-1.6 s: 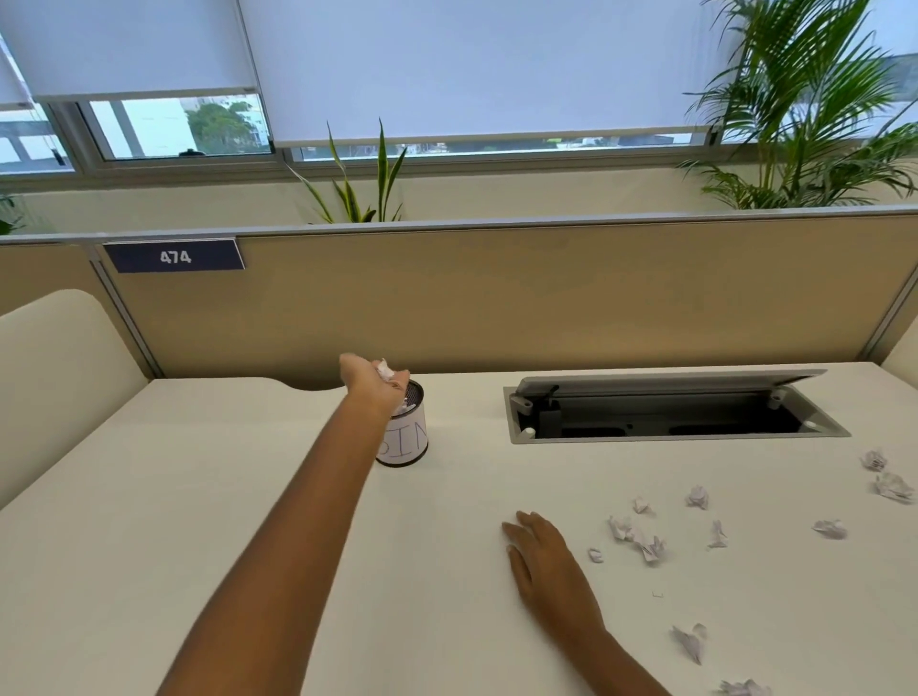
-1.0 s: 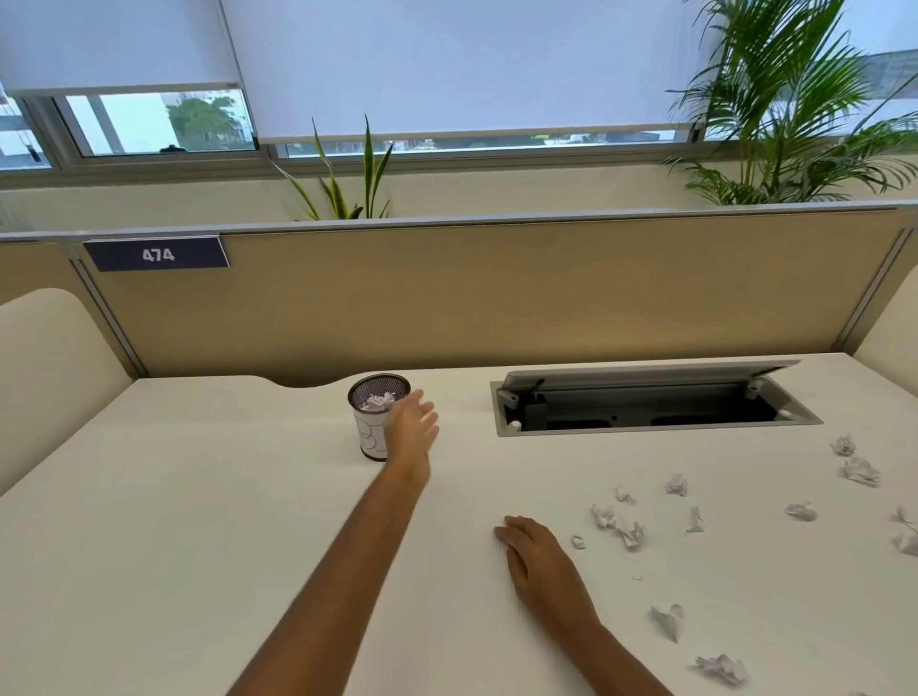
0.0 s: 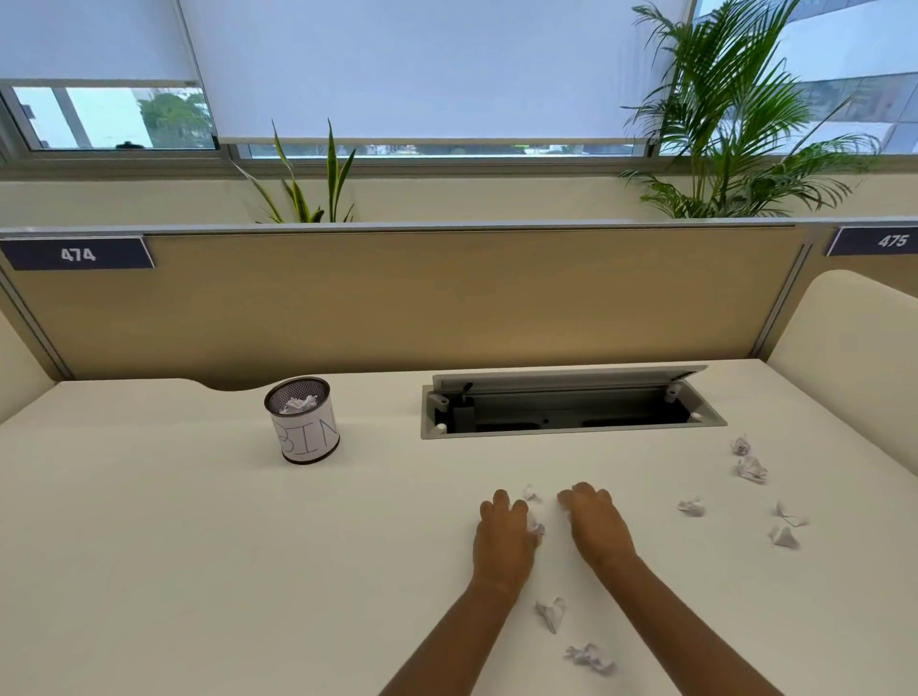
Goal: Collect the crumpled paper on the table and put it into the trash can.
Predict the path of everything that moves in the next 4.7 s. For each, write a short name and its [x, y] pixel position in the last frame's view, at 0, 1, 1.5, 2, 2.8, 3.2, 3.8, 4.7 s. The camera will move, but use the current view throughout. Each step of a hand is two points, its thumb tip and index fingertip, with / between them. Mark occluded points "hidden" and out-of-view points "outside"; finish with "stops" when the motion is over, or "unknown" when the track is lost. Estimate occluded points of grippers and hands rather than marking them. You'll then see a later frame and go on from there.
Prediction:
crumpled paper piece: [479, 516] [423, 515] [383, 524] [295, 389] [288, 403] hidden hidden hidden
crumpled paper piece: [535, 527] [422, 515] [383, 524] [294, 389] [288, 403] hidden hidden hidden
crumpled paper piece: hidden [459, 481] [382, 524] [294, 389] [288, 403] hidden hidden hidden
crumpled paper piece: [436, 516] [436, 516] [436, 516] [436, 516] [436, 516] hidden hidden [588, 695]
crumpled paper piece: [590, 659] [590, 659] [590, 659] [590, 659] [590, 659] [596, 653] [604, 645] [530, 599]
left hand: [537, 520]/[523, 498] [432, 497]/[441, 489] [379, 505]/[396, 496] [282, 378]/[287, 373] [322, 416]/[332, 406] [414, 575]/[405, 531] [555, 601]/[561, 550] [512, 582]/[528, 583]
right hand: [578, 509]/[566, 497] [446, 481]/[443, 475] [414, 483]/[400, 474] [414, 550]/[400, 525] [424, 564]/[410, 553] [495, 546]/[478, 528] [577, 630]/[586, 608] [518, 587]/[501, 579]

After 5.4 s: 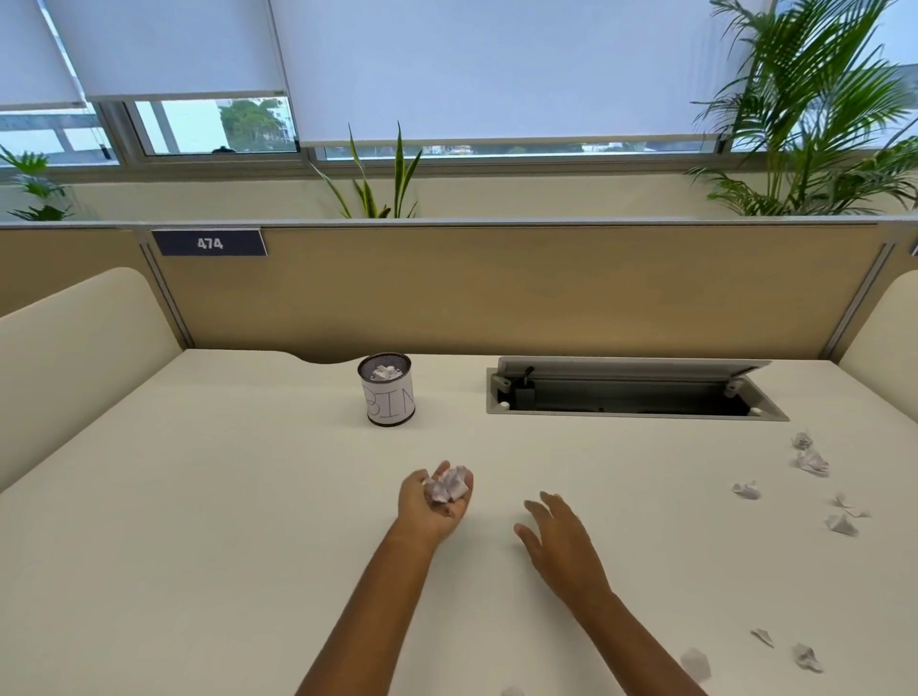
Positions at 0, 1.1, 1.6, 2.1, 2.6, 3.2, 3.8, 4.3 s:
crumpled paper piece: [448, 485] [380, 371] hidden hidden hidden hidden hidden hidden
crumpled paper piece: [448, 485] [380, 371] hidden hidden hidden hidden hidden hidden
long crumpled paper piece: outside outside outside outside outside outside [594, 625] [546, 562]
flat crumpled paper scrap: [696, 663] [696, 663] [696, 663] [696, 663] [696, 663] [705, 657] [714, 651] [549, 570]
crumpled paper piece: [512, 692] [512, 692] [512, 692] [523, 653] hidden hidden hidden [547, 566]
left hand: [437, 471]/[455, 467] [399, 383]/[402, 385] [513, 624]/[518, 592] [518, 651]/[538, 653] [550, 665]/[578, 642] [626, 644]/[655, 645] outside [528, 530]/[558, 556]
right hand: [519, 519]/[526, 493] [522, 521]/[527, 485] [537, 565]/[538, 528] [597, 637]/[581, 596] [641, 650]/[619, 639] [692, 665]/[669, 628] [709, 654]/[684, 644] [560, 546]/[547, 541]

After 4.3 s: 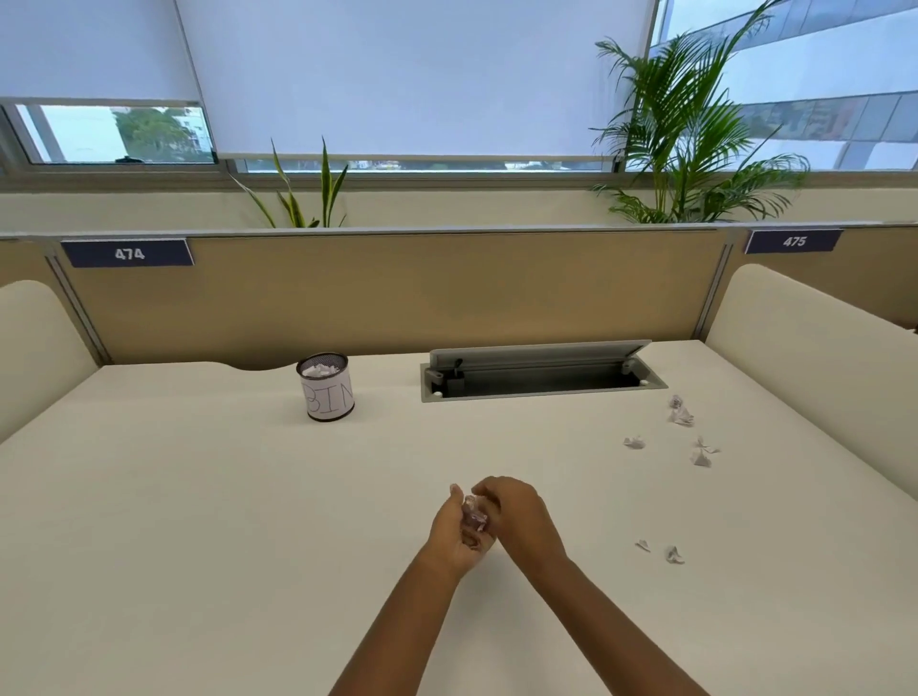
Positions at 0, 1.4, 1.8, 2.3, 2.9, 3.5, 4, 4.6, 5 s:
twisted paper scrap: [704, 446] [704, 446] [704, 446] [704, 446] [704, 446] [704, 446] [704, 446] [704, 446] [683, 450]
small crumpled paper ball: [674, 555] [674, 555] [674, 555] [674, 555] [674, 555] [671, 541] [668, 529] hidden hidden
long crumpled paper piece: [475, 515] [335, 367] [325, 368] hidden hidden hidden hidden hidden hidden
flat crumpled paper scrap: [475, 515] [331, 362] [322, 364] hidden hidden hidden hidden hidden hidden
crumpled paper piece: [475, 515] [330, 361] [322, 363] hidden hidden hidden hidden hidden hidden
left hand: [457, 486]/[481, 500] [316, 330]/[321, 326] [353, 372]/[332, 369] [350, 369]/[339, 360] [441, 479]/[436, 451] [645, 546]/[633, 518] [630, 512]/[642, 517] [619, 458]/[631, 457] [648, 433]/[613, 415]
right hand: [481, 492]/[472, 491] [411, 525]/[404, 497] [413, 526]/[406, 497] [409, 530]/[403, 499] [466, 491]/[459, 501] [651, 523]/[637, 509] [660, 531]/[648, 531] [675, 461]/[672, 445] [699, 454]/[686, 434]

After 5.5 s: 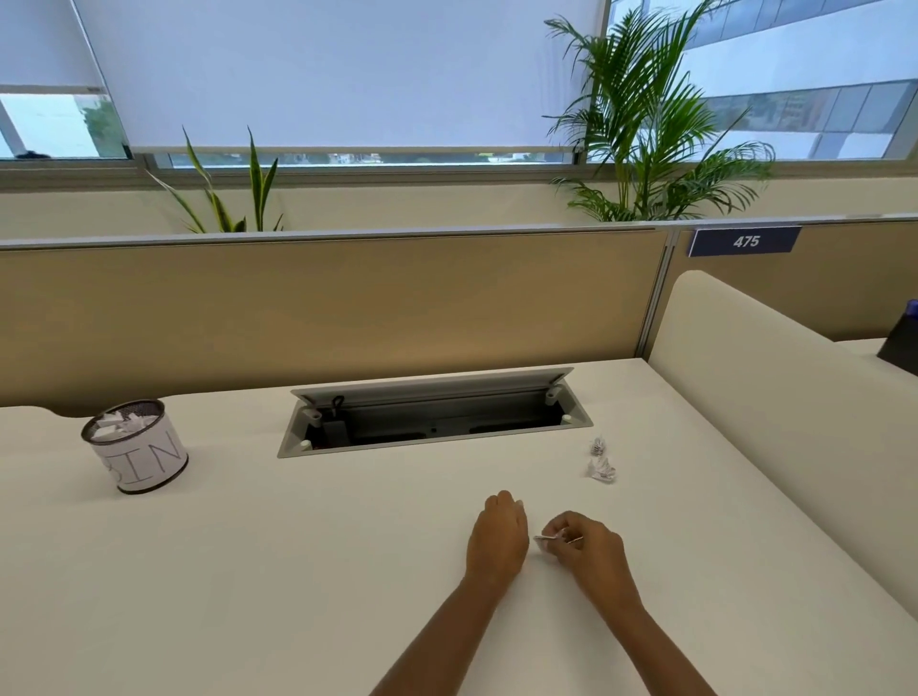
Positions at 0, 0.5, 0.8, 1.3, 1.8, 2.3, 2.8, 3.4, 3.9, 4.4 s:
crumpled paper piece: [453, 523] [367, 535] [309, 543] [101, 440] [120, 424] hidden hidden hidden hidden hidden
twisted paper scrap: [552, 538] [423, 536] [315, 542] [110, 440] [127, 424] hidden hidden hidden hidden hidden
crumpled paper piece: [552, 538] [417, 537] [307, 544] [99, 441] [118, 424] hidden hidden hidden hidden hidden
tiny crumpled paper scrap: hidden hidden [299, 545] [89, 441] [110, 424] hidden hidden hidden hidden hidden
small crumpled paper ball: hidden [413, 539] [298, 545] [88, 441] [110, 424] hidden hidden hidden hidden hidden
left hand: [524, 505]/[525, 524] [427, 517]/[441, 526] [306, 525]/[322, 521] [110, 437]/[122, 430] [71, 398]/[108, 406] [159, 411]/[116, 398] [182, 425]/[156, 394] [338, 553]/[322, 542] [479, 524]/[460, 503] [547, 475]/[541, 474]
right hand: [542, 540]/[545, 543] [422, 534]/[402, 512] [344, 541]/[338, 505] [321, 618]/[322, 575] [295, 562]/[318, 583] [300, 570]/[318, 576] [323, 590]/[321, 559] [385, 577]/[384, 538] [572, 517]/[567, 495] [585, 481]/[576, 473]

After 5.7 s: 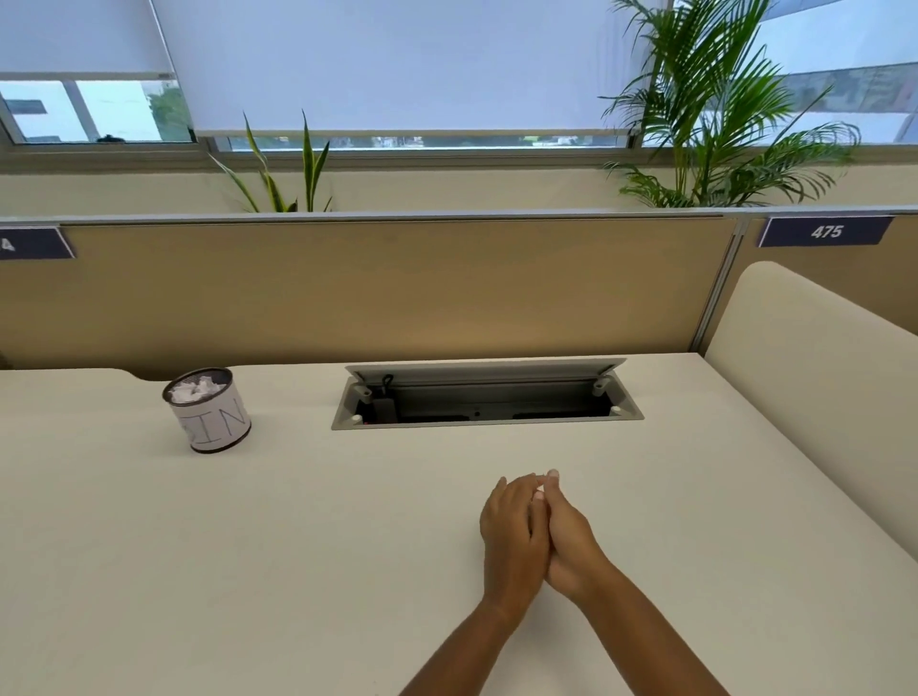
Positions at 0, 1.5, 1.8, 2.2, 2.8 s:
small crumpled paper ball: [541, 489] [224, 389] [211, 367] [196, 390] hidden
large crumpled paper piece: [541, 489] [208, 389] [197, 366] [184, 389] hidden
left hand: [532, 492]/[540, 472] [160, 507]/[161, 494] [166, 522]/[177, 528] [192, 536]/[185, 515] [193, 480]/[187, 447]
right hand: [545, 476]/[507, 488] [217, 385]/[214, 376] [202, 354]/[199, 349] [171, 399]/[195, 382] [151, 401]/[208, 407]

